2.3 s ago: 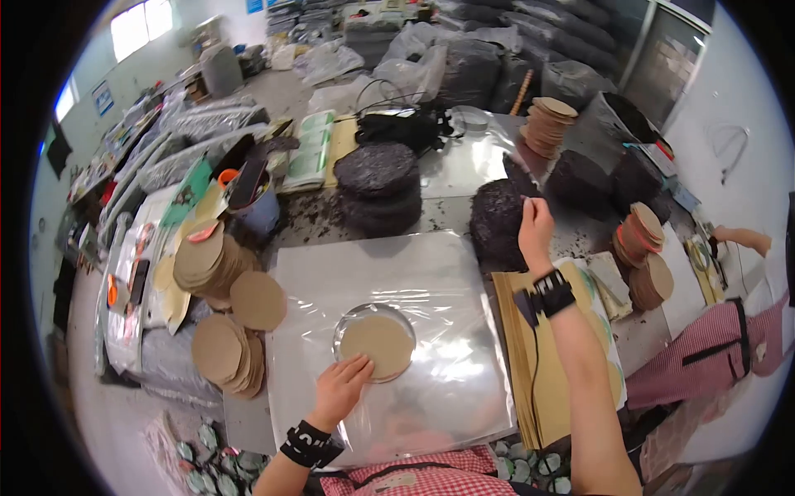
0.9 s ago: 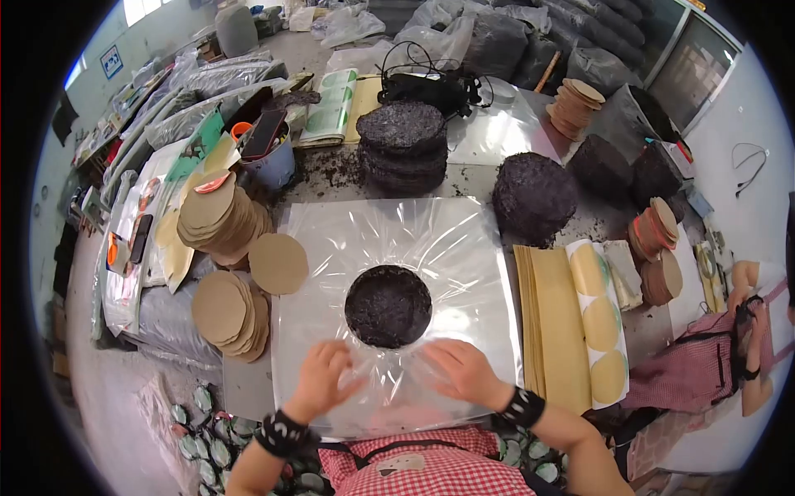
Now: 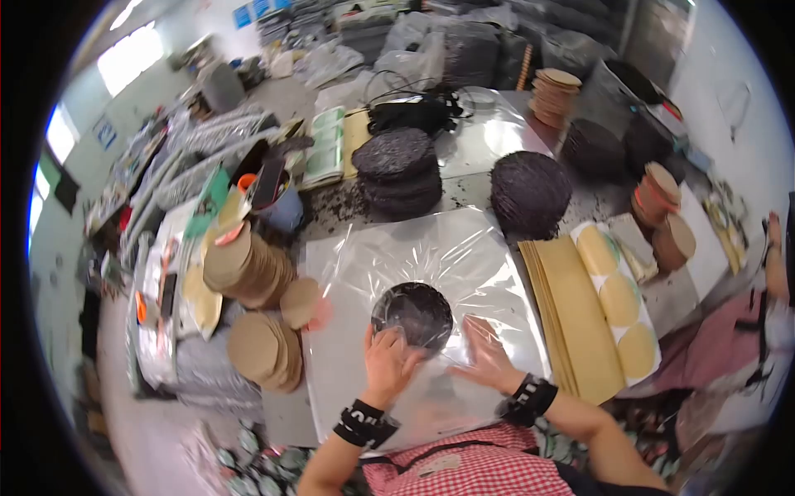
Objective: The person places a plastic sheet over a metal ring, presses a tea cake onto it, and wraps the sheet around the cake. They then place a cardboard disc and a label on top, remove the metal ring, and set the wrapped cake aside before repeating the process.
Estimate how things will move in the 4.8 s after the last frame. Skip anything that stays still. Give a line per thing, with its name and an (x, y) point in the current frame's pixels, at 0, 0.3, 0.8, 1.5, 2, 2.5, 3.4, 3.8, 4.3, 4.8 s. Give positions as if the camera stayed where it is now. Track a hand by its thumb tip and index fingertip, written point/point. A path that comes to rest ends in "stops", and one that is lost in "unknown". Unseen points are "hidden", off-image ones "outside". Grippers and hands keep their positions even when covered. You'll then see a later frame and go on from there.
clear plastic sheet: (416, 316) (399, 309) (410, 305) (409, 321) (412, 324) stops
folded label backing sheets: (617, 299) (617, 299) (617, 299) (617, 299) (617, 299) (611, 283) (621, 295) stops
left hand: (421, 357)/(405, 344) (411, 346)/(396, 332) (433, 344)/(424, 314) (408, 336)/(392, 318) (432, 350)/(408, 313) stops
right hand: (448, 368)/(468, 319) (408, 324)/(407, 288) (434, 334)/(426, 324) (405, 342)/(403, 330) (426, 334)/(424, 330) (622, 283)/(632, 294) (621, 360)/(641, 345) (627, 293)/(641, 292) (622, 292)/(626, 301) (622, 295)/(631, 301)

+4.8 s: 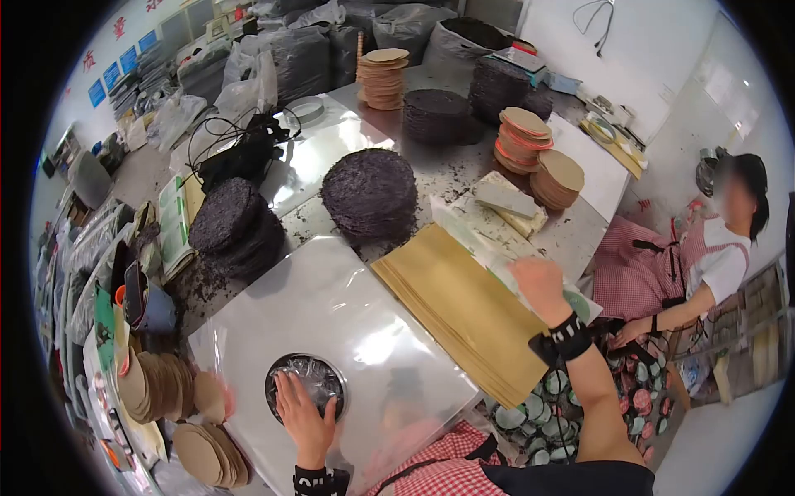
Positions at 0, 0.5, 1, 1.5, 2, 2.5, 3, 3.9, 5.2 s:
metal ring: (306, 389) (306, 389) (306, 389) (306, 389) (306, 389) (306, 389) (306, 389) (326, 395) (301, 385)
clear plastic sheet: (309, 384) (308, 386) (312, 386) (311, 386) (309, 385) (295, 394) (295, 398) hidden hidden
clear plastic sheet: hidden hidden hidden hidden hidden hidden hidden (293, 395) (316, 377)
round green and white label: hidden (547, 305) (557, 303) (556, 299) (579, 292) (299, 392) (287, 397) hidden hidden
left hand: (332, 401)/(290, 376) (331, 403)/(290, 378) (330, 401)/(290, 376) (330, 400)/(289, 375) (334, 401)/(292, 373) (333, 403)/(305, 375) (275, 416)/(260, 398) (311, 488)/(304, 487) (224, 410)/(214, 405)
right hand: (507, 270)/(521, 272) (522, 236)/(531, 239) (549, 329)/(549, 312) (548, 328)/(544, 316) (599, 295)/(600, 288) (330, 417)/(306, 375) (289, 409)/(270, 376) (343, 419)/(327, 390) (430, 454)/(413, 447)

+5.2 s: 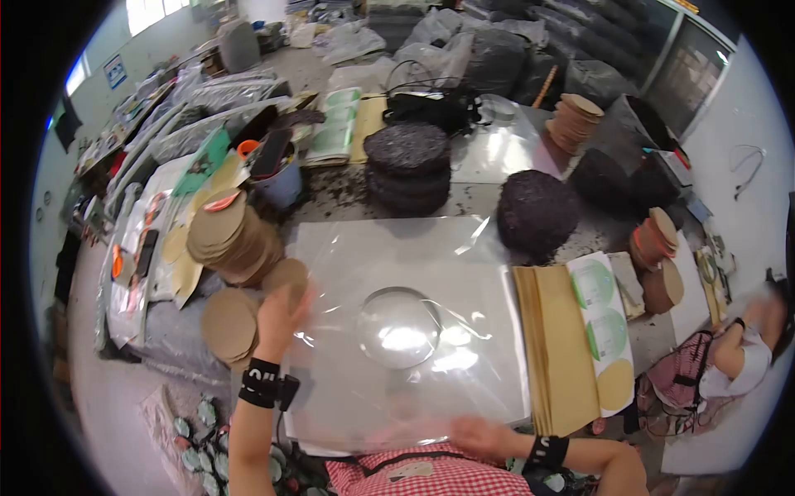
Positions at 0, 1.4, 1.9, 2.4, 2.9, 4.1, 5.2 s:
dark round tea cake: (539, 205) (545, 213) (584, 194) (404, 322) (398, 326) (398, 328) (416, 339)
cardboard disc: (286, 281) (285, 284) (325, 283) hidden hidden hidden hidden
left hand: (300, 305)/(292, 294) (293, 306)/(290, 301) (321, 319)/(325, 305) (374, 380)/(376, 373) (384, 359)/(378, 302) (409, 377)/(391, 346) (406, 346)/(386, 315)
right hand: (461, 447)/(452, 433) (543, 219)/(548, 221) (594, 207)/(592, 212) (403, 377)/(406, 354) (411, 336)/(407, 305) (428, 380)/(446, 338) (403, 332)/(394, 315)

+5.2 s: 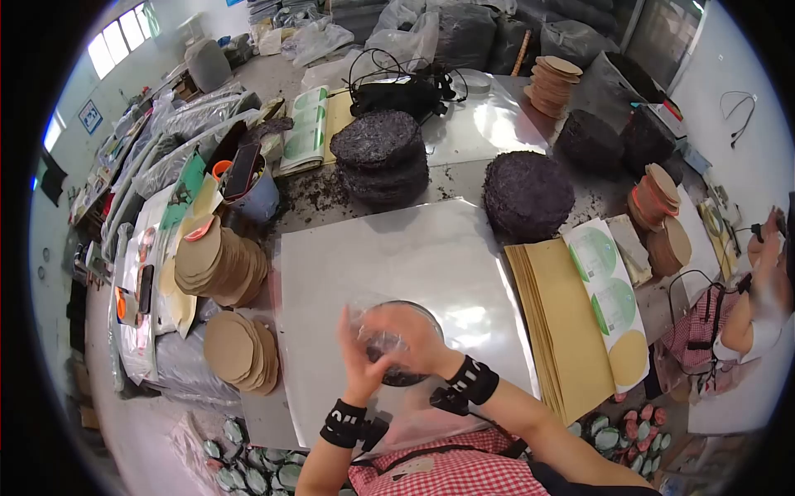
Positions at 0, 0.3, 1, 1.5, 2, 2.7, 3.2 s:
round green and white label: (614, 305) (614, 305) (614, 305) (618, 302) (623, 302) (651, 259) (390, 343)
left hand: (395, 349)/(370, 319) (404, 348)/(399, 334) (412, 356)/(396, 318) (420, 359)/(399, 317) (420, 360)/(398, 318) (421, 359)/(397, 318) (424, 359)/(418, 330)
right hand: (386, 337)/(375, 320) (398, 328)/(392, 326) (412, 346)/(413, 344) (600, 318)/(610, 309) (600, 312)/(607, 308) (629, 286)/(629, 276) (395, 343)/(394, 305)

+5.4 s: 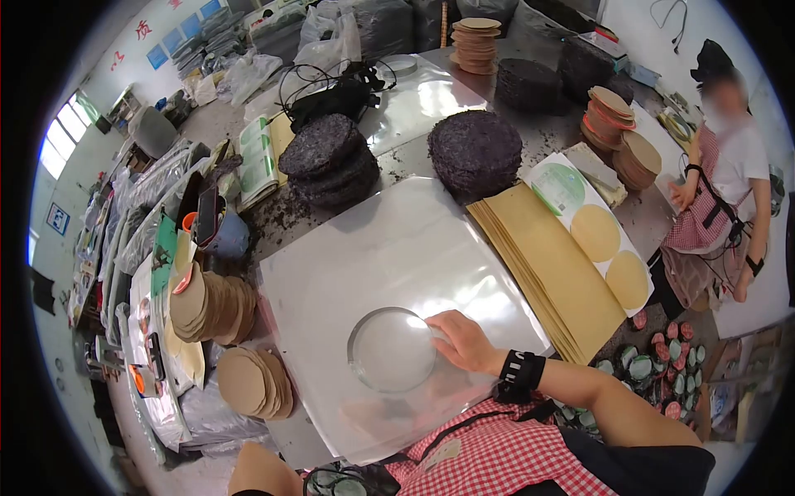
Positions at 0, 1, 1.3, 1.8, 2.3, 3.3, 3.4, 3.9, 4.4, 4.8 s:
metal ring: (391, 350) (391, 349) (389, 350) (385, 436) (374, 418) (379, 312) stops
dark round tea cake: hidden hidden hidden hidden hidden hidden (463, 143) (470, 141) (471, 143) (389, 175)
clear plastic sheet: (397, 312) (397, 312) (397, 312) (383, 318) (376, 318) (387, 313) stops
cardboard disc: hidden hidden hidden hidden hidden (231, 381) (233, 378) (237, 377) (236, 378) (364, 316)
right hand: (434, 342)/(429, 322) (435, 344)/(430, 321) (435, 377)/(424, 340) (433, 427)/(417, 414) (422, 420)/(415, 407) (458, 388)/(443, 365) (498, 407)/(482, 399) (463, 162)/(470, 156) (471, 154)/(478, 154) (423, 227)/(423, 226)

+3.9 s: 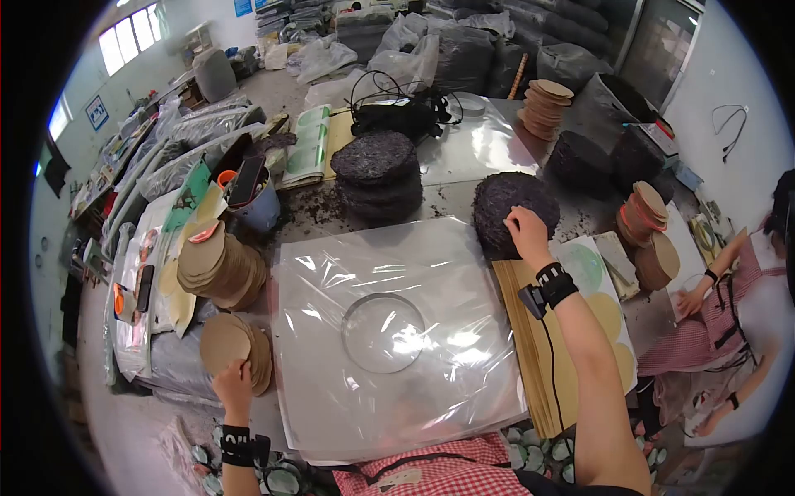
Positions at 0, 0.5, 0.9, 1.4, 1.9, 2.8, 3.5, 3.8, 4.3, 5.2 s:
dark round tea cake: (517, 205) (517, 206) (440, 215) (379, 330) stops
clear plastic sheet: (393, 335) (393, 335) (393, 335) (393, 335) (393, 335) (391, 326) (386, 314) (373, 296) (373, 302) (385, 326)
cardboard disc: (225, 343) (223, 343) (373, 333) hidden hidden hidden hidden hidden hidden hidden
left hand: (244, 363)/(241, 363) (238, 359)/(237, 357) (374, 374)/(379, 361) (379, 363)/(363, 309) (372, 372)/(363, 343) (403, 373)/(379, 347) (394, 358)/(381, 336) (385, 363)/(377, 348) (391, 339)/(365, 306) (396, 348)/(386, 319)
right hand: (504, 221)/(512, 218) (513, 217)/(519, 218) (455, 273)/(455, 271) (402, 348)/(394, 299) (403, 366)/(399, 338) (419, 397)/(420, 378) (420, 326)/(442, 305) (381, 339)/(375, 316) (427, 280)/(426, 270) (382, 321)/(378, 317)

